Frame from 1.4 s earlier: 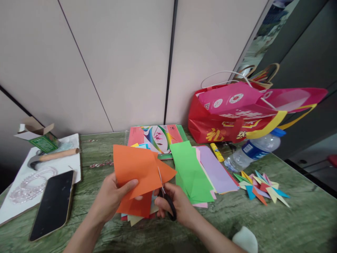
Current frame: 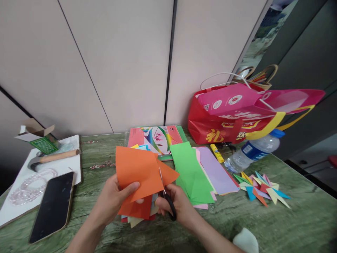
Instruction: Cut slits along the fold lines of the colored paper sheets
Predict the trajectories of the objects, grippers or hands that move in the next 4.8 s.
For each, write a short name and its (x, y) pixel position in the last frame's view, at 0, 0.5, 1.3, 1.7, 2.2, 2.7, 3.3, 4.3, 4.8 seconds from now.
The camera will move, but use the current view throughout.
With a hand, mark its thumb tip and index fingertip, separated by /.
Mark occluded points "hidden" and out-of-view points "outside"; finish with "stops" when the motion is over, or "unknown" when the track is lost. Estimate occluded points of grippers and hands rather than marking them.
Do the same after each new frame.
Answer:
black-handled scissors: (166, 195) (166, 194) (167, 195) (167, 194) (172, 192) (168, 177) (169, 178) (181, 167) (172, 171)
orange paper sheet: (142, 173) (142, 173) (142, 172) (143, 173) (138, 170) (136, 165) (138, 165) (132, 160) (137, 160)
left hand: (142, 183)/(141, 178) (142, 182)/(141, 177) (143, 183)/(142, 180) (144, 183)/(143, 178) (139, 181)/(137, 174) (135, 176)/(131, 164) (139, 181)/(138, 176) (131, 173)/(131, 167) (136, 173)/(136, 161)
right hand: (154, 200)/(155, 196) (154, 199)/(156, 196) (154, 199)/(154, 197) (155, 197)/(154, 196) (160, 190)/(163, 186) (162, 178)/(162, 164) (160, 177)/(162, 167) (170, 166)/(174, 160) (163, 170)/(166, 163)

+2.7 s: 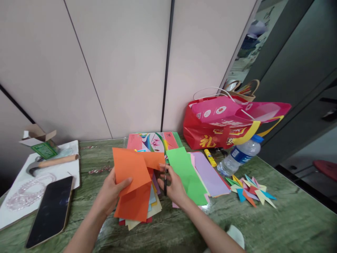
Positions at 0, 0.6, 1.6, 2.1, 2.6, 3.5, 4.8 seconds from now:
black-handled scissors: (165, 180) (166, 181) (177, 170) (169, 174) (170, 174) (198, 163) (172, 178)
orange paper sheet: (136, 167) (137, 167) (132, 163) (136, 163) (138, 162) (181, 171) (184, 154)
creased orange paper sheet: (134, 202) (134, 202) (134, 202) (134, 202) (134, 202) (135, 192) (153, 185)
left hand: (135, 177)/(130, 167) (138, 182)/(137, 178) (131, 175)/(130, 170) (135, 176)/(136, 165) (138, 176)/(138, 172) (131, 182)/(123, 170) (137, 180)/(116, 154)
right hand: (159, 181)/(160, 168) (157, 180)/(159, 170) (167, 169)/(170, 164) (160, 173)/(163, 166) (162, 171)/(164, 166) (192, 167)/(194, 163) (162, 184)/(164, 177)

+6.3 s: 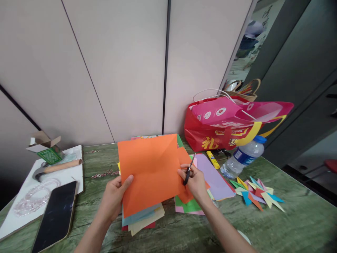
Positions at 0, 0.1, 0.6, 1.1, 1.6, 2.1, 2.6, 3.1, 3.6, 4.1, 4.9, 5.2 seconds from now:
black-handled scissors: (189, 171) (190, 170) (189, 171) (190, 170) (190, 171) (187, 171) (168, 192) (183, 176) (194, 169) (198, 169) (159, 207) (163, 204)
creased orange paper sheet: (150, 174) (153, 172) (152, 169) (153, 169) (156, 175) (149, 168) (130, 163) (153, 173) (156, 177) (161, 181) (133, 153) (142, 156)
left hand: (134, 176)/(137, 176) (138, 179)/(142, 176) (138, 178)/(141, 175) (137, 178)/(140, 176) (139, 182)/(145, 180) (136, 177)/(139, 174) (129, 173)/(130, 169) (137, 182)/(142, 179) (137, 181)/(141, 179) (141, 182)/(147, 182) (128, 173)/(129, 169) (136, 176)/(137, 171)
right hand: (177, 170)/(181, 168) (178, 170)/(182, 167) (180, 169)/(181, 164) (181, 168)/(181, 164) (180, 169)/(180, 166) (179, 169)/(179, 166) (160, 190)/(163, 192) (175, 174)/(175, 172) (184, 166)/(186, 163) (188, 165)/(192, 164) (149, 222)/(151, 211) (152, 212)/(153, 202)

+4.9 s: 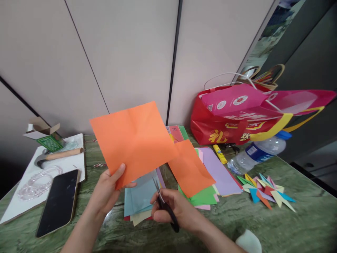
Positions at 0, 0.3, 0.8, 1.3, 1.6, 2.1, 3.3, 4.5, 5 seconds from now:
black-handled scissors: (163, 202) (167, 200) (167, 198) (167, 198) (167, 197) (167, 196) (166, 196) (169, 196) (169, 195)
creased orange paper sheet: (135, 144) (144, 148) (147, 149) (146, 149) (146, 149) (146, 149) (146, 149) (151, 151) (151, 151)
left hand: (129, 166)/(131, 161) (137, 169)/(139, 163) (138, 170)/(141, 165) (139, 170)/(141, 166) (139, 170)/(142, 166) (138, 171)/(142, 169) (139, 171)/(142, 168) (142, 174)/(146, 171) (143, 174)/(146, 172)
right hand: (152, 219)/(153, 205) (155, 209)/(156, 196) (156, 208)/(157, 195) (156, 208)/(157, 195) (156, 205)/(157, 195) (155, 205)/(159, 197) (154, 205)/(158, 198) (156, 203)/(161, 197) (156, 200)/(162, 199)

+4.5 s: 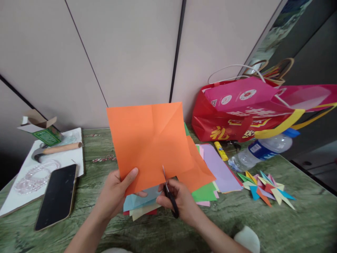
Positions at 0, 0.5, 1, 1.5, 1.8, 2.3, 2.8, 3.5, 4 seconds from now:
creased orange paper sheet: (151, 147) (150, 147) (155, 150) (155, 150) (155, 150) (155, 150) (152, 154) (141, 152) (144, 153)
left hand: (141, 171)/(145, 167) (142, 170)/(146, 168) (146, 174)/(151, 175) (146, 174)/(151, 174) (146, 175)/(151, 174) (145, 174)/(151, 174) (138, 169)/(140, 161) (131, 166)/(132, 159) (133, 168)/(135, 162)
right hand: (155, 200)/(160, 193) (156, 197)/(161, 196) (157, 199)/(159, 192) (158, 200)/(163, 193) (157, 198)/(164, 195) (157, 196)/(162, 193) (153, 200)/(163, 195) (163, 212)/(158, 193) (167, 213)/(154, 179)

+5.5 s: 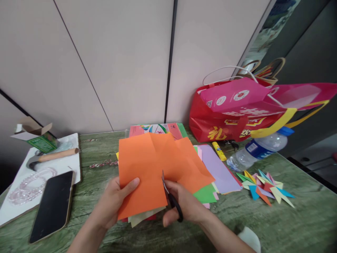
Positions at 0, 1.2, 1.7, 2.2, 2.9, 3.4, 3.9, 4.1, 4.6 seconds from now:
creased orange paper sheet: (151, 171) (151, 173) (151, 172) (151, 172) (151, 172) (153, 174) (146, 171) (145, 176) (148, 178)
left hand: (143, 179)/(147, 175) (142, 183)/(147, 176) (140, 184)/(143, 173) (140, 184)/(142, 173) (140, 184)/(143, 173) (140, 185)/(141, 177) (136, 177)/(136, 171) (137, 180)/(138, 175) (139, 182)/(138, 180)
right hand: (165, 229)/(149, 187) (156, 216)/(153, 189) (155, 215)/(154, 191) (154, 210)/(155, 193) (154, 206)/(158, 196) (155, 203)/(158, 197) (152, 204)/(153, 196) (151, 207)/(153, 194) (153, 207)/(154, 189)

